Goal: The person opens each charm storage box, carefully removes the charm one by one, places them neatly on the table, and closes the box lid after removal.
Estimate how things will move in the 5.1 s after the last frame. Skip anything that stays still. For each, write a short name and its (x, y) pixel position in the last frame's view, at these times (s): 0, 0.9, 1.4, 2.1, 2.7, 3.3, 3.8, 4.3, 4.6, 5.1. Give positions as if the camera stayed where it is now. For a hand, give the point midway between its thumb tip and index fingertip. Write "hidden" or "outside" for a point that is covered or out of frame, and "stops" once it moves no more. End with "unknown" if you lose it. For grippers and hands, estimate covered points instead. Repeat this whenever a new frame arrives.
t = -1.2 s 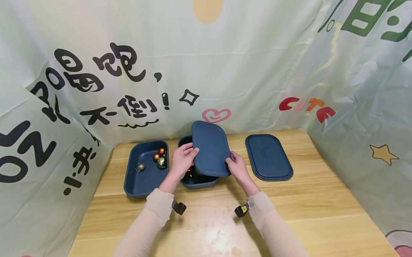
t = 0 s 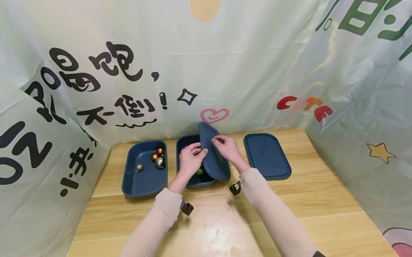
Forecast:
dark blue box lid: (214, 152) (215, 153) (215, 153) (219, 154) (225, 152) (231, 151) (235, 155) (235, 157) (235, 159) (235, 162)
left hand: (208, 146) (210, 146) (211, 146) (217, 147) (225, 149) (240, 164) (247, 171) (244, 177) (244, 178) (245, 181)
right hand: (216, 139) (208, 133) (208, 135) (214, 137) (227, 135) (241, 136) (250, 139) (250, 145) (252, 144) (253, 148)

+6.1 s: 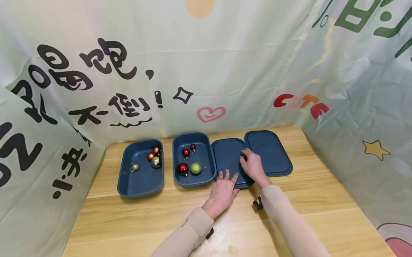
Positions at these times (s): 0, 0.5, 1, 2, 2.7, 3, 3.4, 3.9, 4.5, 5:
left hand: (243, 182) (243, 184) (247, 188) (248, 181) (233, 182) (206, 168) (179, 162) stops
right hand: (245, 154) (238, 161) (237, 162) unknown

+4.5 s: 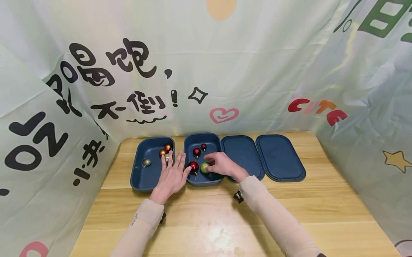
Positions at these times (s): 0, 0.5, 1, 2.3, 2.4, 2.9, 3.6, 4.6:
green glitter ball ornament: (205, 168) (204, 170) (203, 169) (205, 167) (205, 167) (204, 171) (202, 181) (204, 200)
right hand: (207, 164) (206, 167) (205, 169) (207, 167) (207, 167) (206, 171) (204, 182) (207, 201)

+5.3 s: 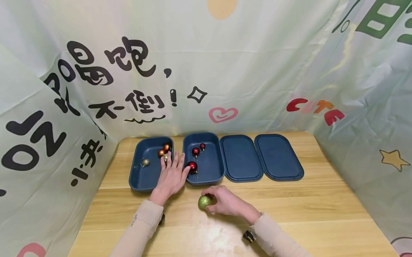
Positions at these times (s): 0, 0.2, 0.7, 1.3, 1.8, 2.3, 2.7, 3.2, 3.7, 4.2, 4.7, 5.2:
right hand: (207, 204) (207, 205) (206, 205) (207, 203) (207, 199) (206, 179) (202, 171) (199, 167) (196, 166) (195, 166) (197, 165) (201, 164)

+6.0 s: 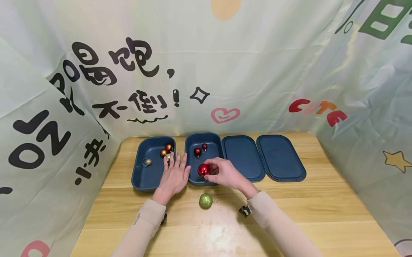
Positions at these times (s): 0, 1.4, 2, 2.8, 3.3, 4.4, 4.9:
large shiny red ball ornament: (203, 170) (213, 186) (215, 191) (220, 197) stops
right hand: (207, 172) (217, 189) (218, 195) (223, 200) (224, 200) (224, 196) (224, 182)

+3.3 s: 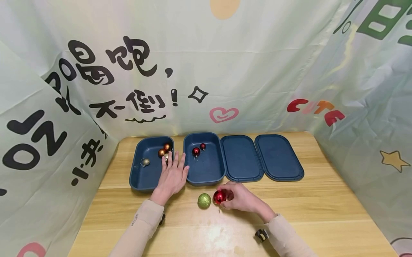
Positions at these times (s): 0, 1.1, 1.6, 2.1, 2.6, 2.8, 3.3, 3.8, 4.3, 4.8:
right hand: (222, 200) (222, 195) (222, 182) (212, 162) (203, 157) (202, 155) (202, 154) (201, 150) (199, 152) (196, 155)

